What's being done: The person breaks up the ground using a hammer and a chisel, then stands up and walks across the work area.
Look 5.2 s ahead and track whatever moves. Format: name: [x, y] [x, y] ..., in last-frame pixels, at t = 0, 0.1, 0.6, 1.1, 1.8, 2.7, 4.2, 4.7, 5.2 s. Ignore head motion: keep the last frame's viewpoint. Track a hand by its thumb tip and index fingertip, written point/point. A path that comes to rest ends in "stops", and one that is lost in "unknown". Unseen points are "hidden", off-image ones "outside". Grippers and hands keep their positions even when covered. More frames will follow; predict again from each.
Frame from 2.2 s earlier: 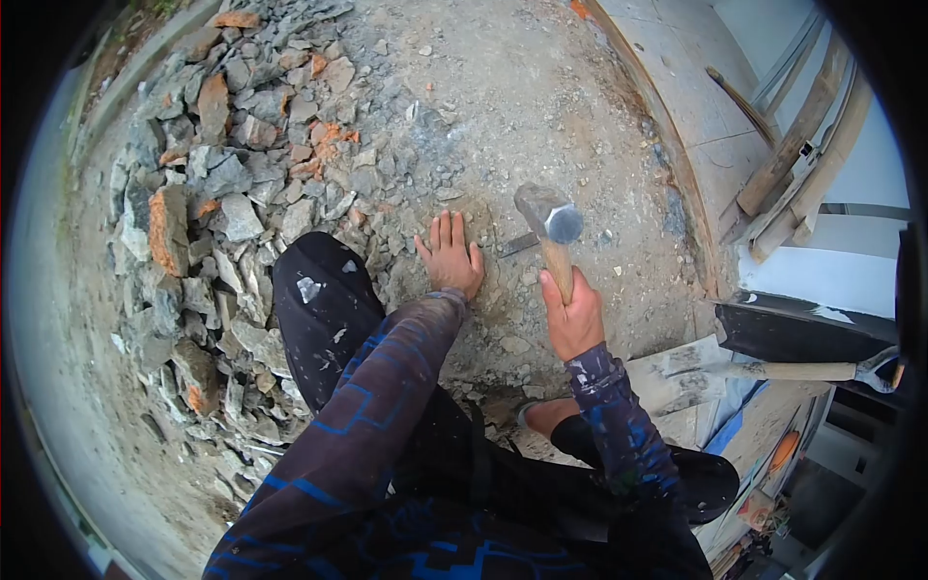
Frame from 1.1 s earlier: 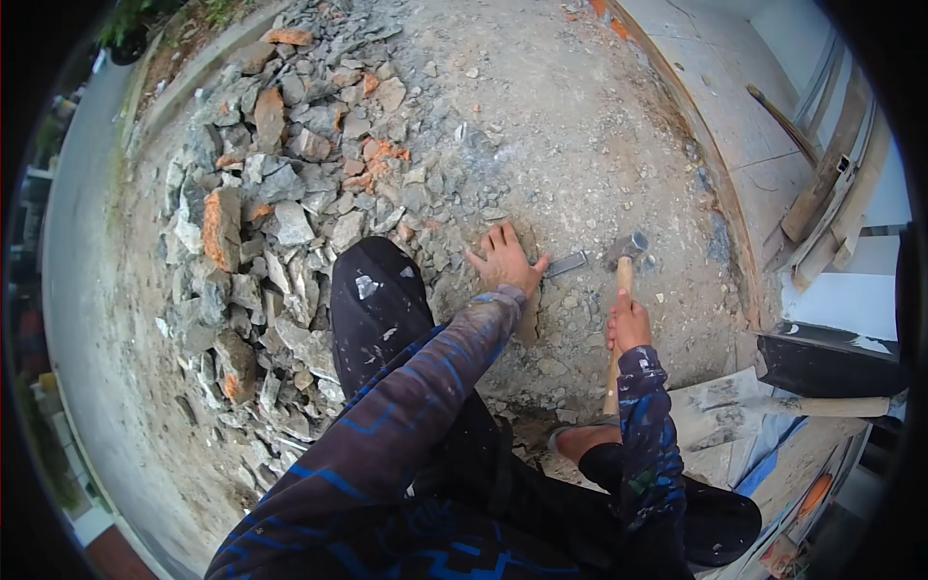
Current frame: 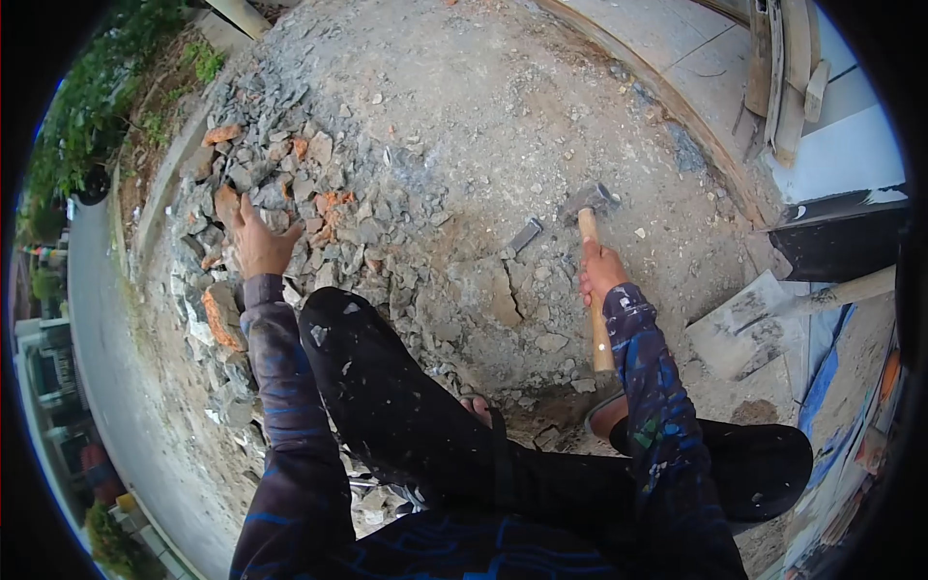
sledgehammer with wooden handle: [592, 244] [594, 241] [593, 244] [590, 243] [588, 245] [591, 248] [591, 242] [595, 227] [583, 287]
flat steel chisel: [523, 236] [523, 236] [523, 236] [523, 236] [523, 236] [541, 322] [549, 203] [531, 178] [524, 166]
flat grey concrete chunk: [487, 290] [487, 290] [493, 302] [323, 199] [279, 298] stops
left hand: [304, 226]/[258, 194] [383, 225]/[353, 182] [485, 304]/[486, 262] [298, 218]/[276, 226] [533, 256]/[514, 227] [541, 321]/[539, 305] [559, 206]/[544, 204] [543, 177]/[530, 180] [542, 163]/[529, 165]
right hand: [589, 236]/[582, 263] [592, 235]/[587, 262] [592, 234]/[589, 261] [591, 237]/[587, 265] [586, 240]/[583, 267] [589, 239]/[584, 269] [587, 237]/[589, 265] [590, 224]/[598, 253] [578, 299]/[584, 316]

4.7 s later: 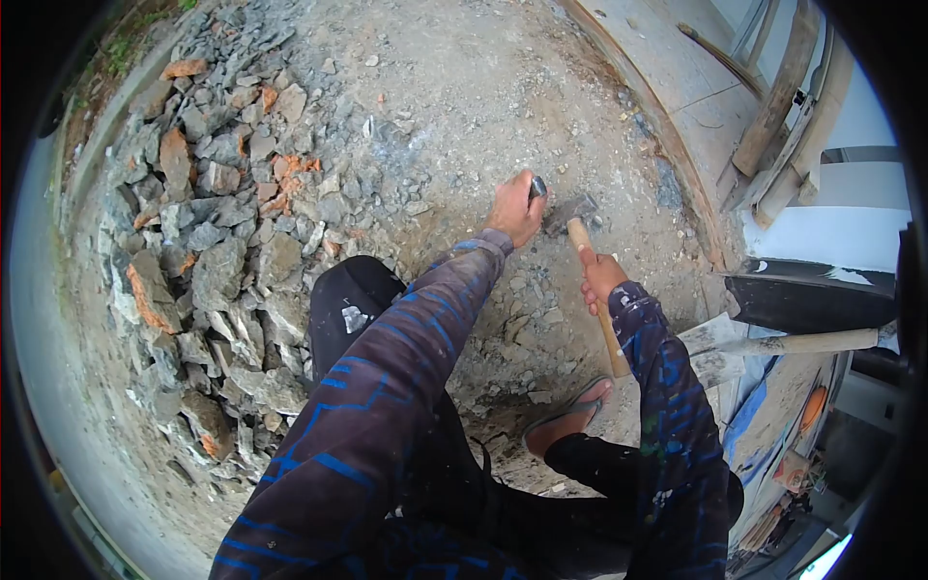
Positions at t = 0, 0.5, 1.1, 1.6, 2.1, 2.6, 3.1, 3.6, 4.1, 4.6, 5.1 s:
sledgehammer with wooden handle: [584, 249] [562, 305] [557, 382] [572, 436] [567, 440] [571, 444] [563, 452] stops
flat steel chisel: [535, 188] [536, 176] [644, 253] [668, 348] [657, 421] [648, 398] [623, 407] [651, 363] [618, 422] [608, 393] [656, 365]
left hand: [548, 191]/[532, 190] [547, 175]/[531, 173] [637, 256]/[639, 251] [651, 349]/[655, 333] [632, 414]/[644, 404] [621, 384]/[637, 377] [597, 385]/[613, 382] [636, 350]/[643, 346] [603, 397]/[612, 398] [595, 377]/[597, 379] [641, 349]/[647, 357]
right hand: [581, 246]/[582, 275] [558, 318]/[557, 333] [559, 398]/[559, 410] [574, 447]/[562, 465] [571, 452]/[564, 464] [580, 456]/[568, 465] [565, 467]/[551, 474] [563, 466]/[549, 472] stops

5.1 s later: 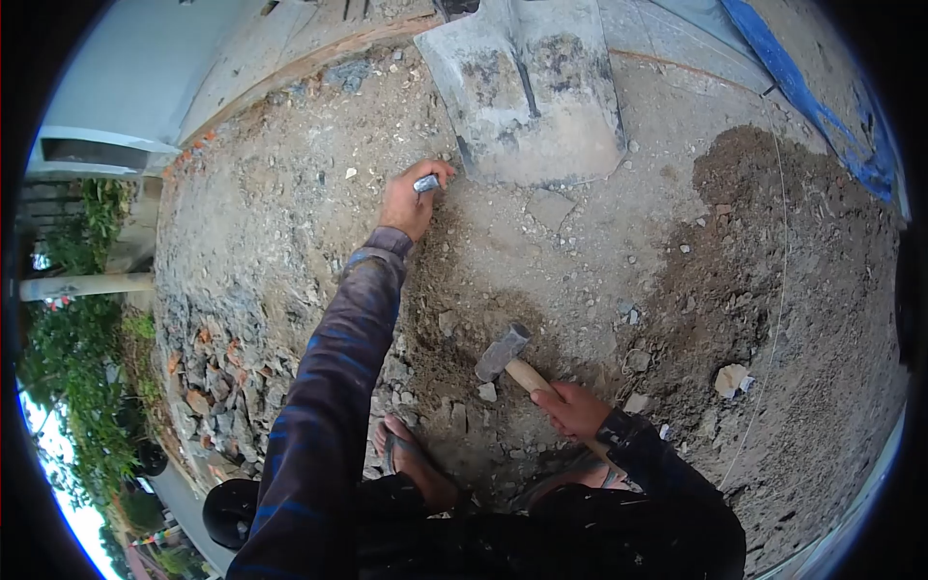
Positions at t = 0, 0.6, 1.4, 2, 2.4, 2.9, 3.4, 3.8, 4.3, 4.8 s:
sledgehammer with wooden handle: [525, 376] [526, 376] [536, 390] [540, 393] [588, 389] [677, 335] [608, 279] [463, 275] [517, 412] [529, 266]
flat steel chisel: [426, 183] [411, 316] [421, 321] [453, 325] [451, 295] [528, 339] [530, 411] [448, 369] [373, 308] [410, 300]
left hand: [429, 187]/[437, 184] [412, 308]/[430, 308] [436, 314]/[447, 312] [481, 322]/[476, 321] [463, 296]/[457, 288] [511, 351]/[521, 321] [504, 427]/[525, 407] [447, 382]/[448, 371] [382, 320]/[379, 316] [418, 312]/[420, 307]
right hand: [535, 396]/[543, 409] [536, 397]/[544, 410] [542, 414]/[546, 423] [546, 417]/[550, 431] [593, 420]/[591, 429] [681, 355]/[677, 365] [620, 280]/[603, 296] [467, 263]/[461, 288] [532, 420]/[535, 436] [524, 268]/[523, 287]

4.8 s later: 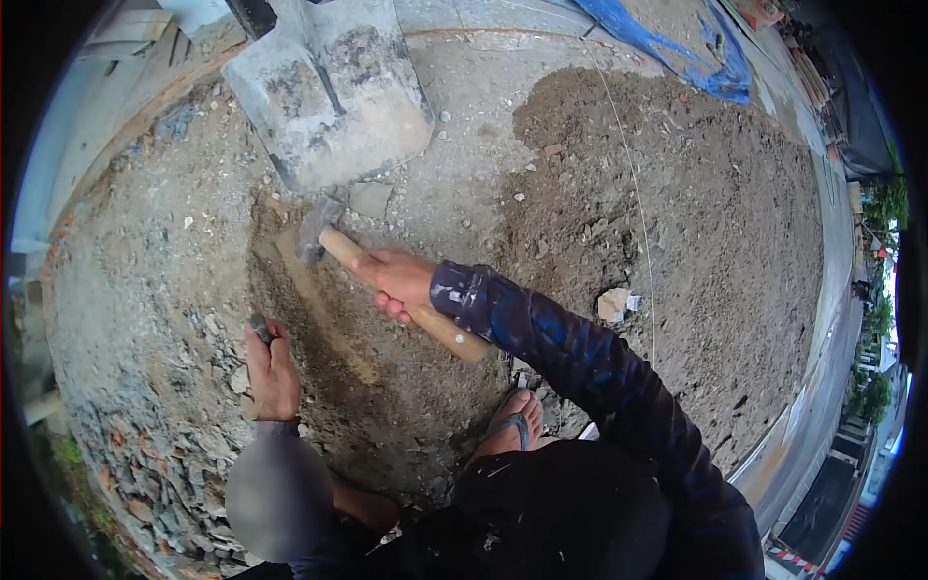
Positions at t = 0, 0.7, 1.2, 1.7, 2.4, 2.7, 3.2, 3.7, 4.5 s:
sledgehammer with wooden handle: [360, 260] [376, 305] [353, 416] [423, 357] [464, 228] [406, 197] [520, 192] [493, 167] [355, 259]
flat steel chisel: [262, 329] [231, 340] [205, 347] [262, 234] [277, 240] [295, 245] [296, 239] stops
left hand: [273, 339]/[273, 333] [252, 337]/[245, 333] [225, 336]/[215, 327] [274, 246]/[261, 229] [290, 253]/[277, 231] stops
right hand: [354, 263]/[362, 283] [385, 312]/[396, 340] [369, 425]/[384, 434] [442, 380]/[452, 392] [455, 292]/[455, 286] [363, 260]/[369, 255] [428, 213]/[423, 214] [390, 216]/[402, 220] [349, 293]/[357, 296]

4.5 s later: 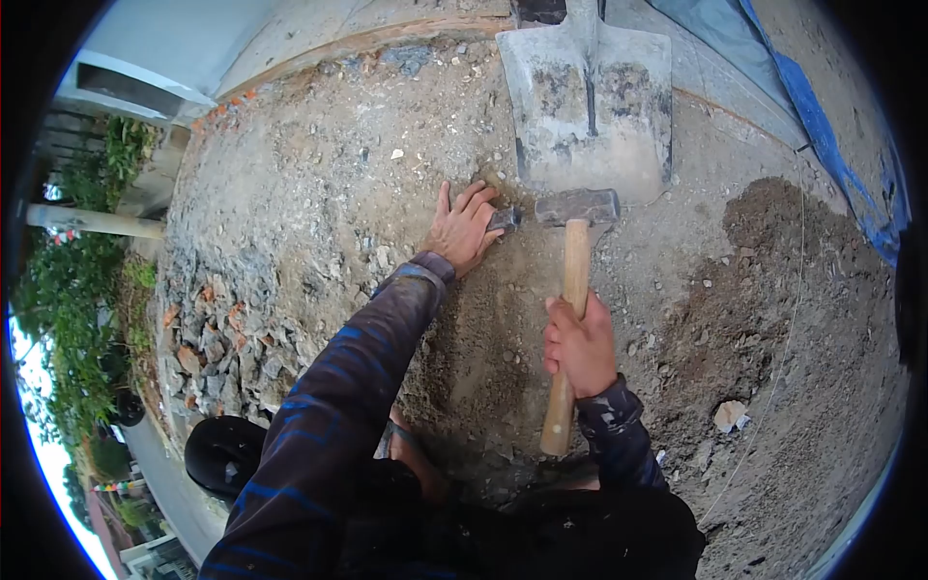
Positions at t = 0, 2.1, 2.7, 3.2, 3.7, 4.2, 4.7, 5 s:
sledgehammer with wooden handle: [574, 275] [549, 276] [564, 282] [750, 209] [682, 137] [601, 111] [572, 202] [560, 254]
left hand: [500, 239]/[491, 215] [500, 240]/[493, 185] [497, 242]/[485, 182] [501, 245]/[481, 182] unknown
right hand: [555, 302]/[560, 308] [570, 287]/[577, 308] [537, 307]/[547, 316] [644, 244]/[641, 290] [579, 218]/[597, 256] [523, 216]/[547, 250] [534, 278]/[553, 301] [546, 293]/[558, 315]

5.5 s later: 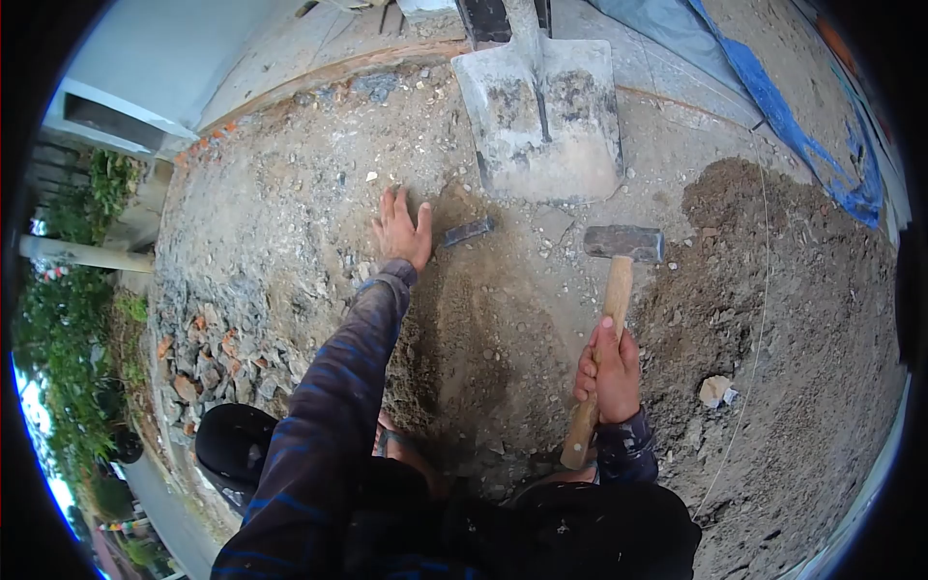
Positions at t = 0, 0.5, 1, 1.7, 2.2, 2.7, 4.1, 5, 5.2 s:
sledgehammer with wooden handle: [616, 302] [635, 300] [539, 277] [645, 230] [584, 275] [621, 199] [561, 123] [624, 281] [698, 253]
flat steel chisel: [467, 231] [467, 231] [467, 231] [467, 231] [467, 231] [467, 231] [486, 230] [475, 232] [474, 233]
left hand: [428, 207]/[398, 189] [446, 207]/[419, 188] unknown
right hand: [607, 318]/[593, 344] [634, 320]/[611, 345] [528, 282]/[528, 301] [615, 248]/[621, 275] [552, 290]/[561, 303] [550, 244]/[554, 274] [500, 226]/[522, 260] [616, 302]/[606, 317] [684, 258]/[651, 270]

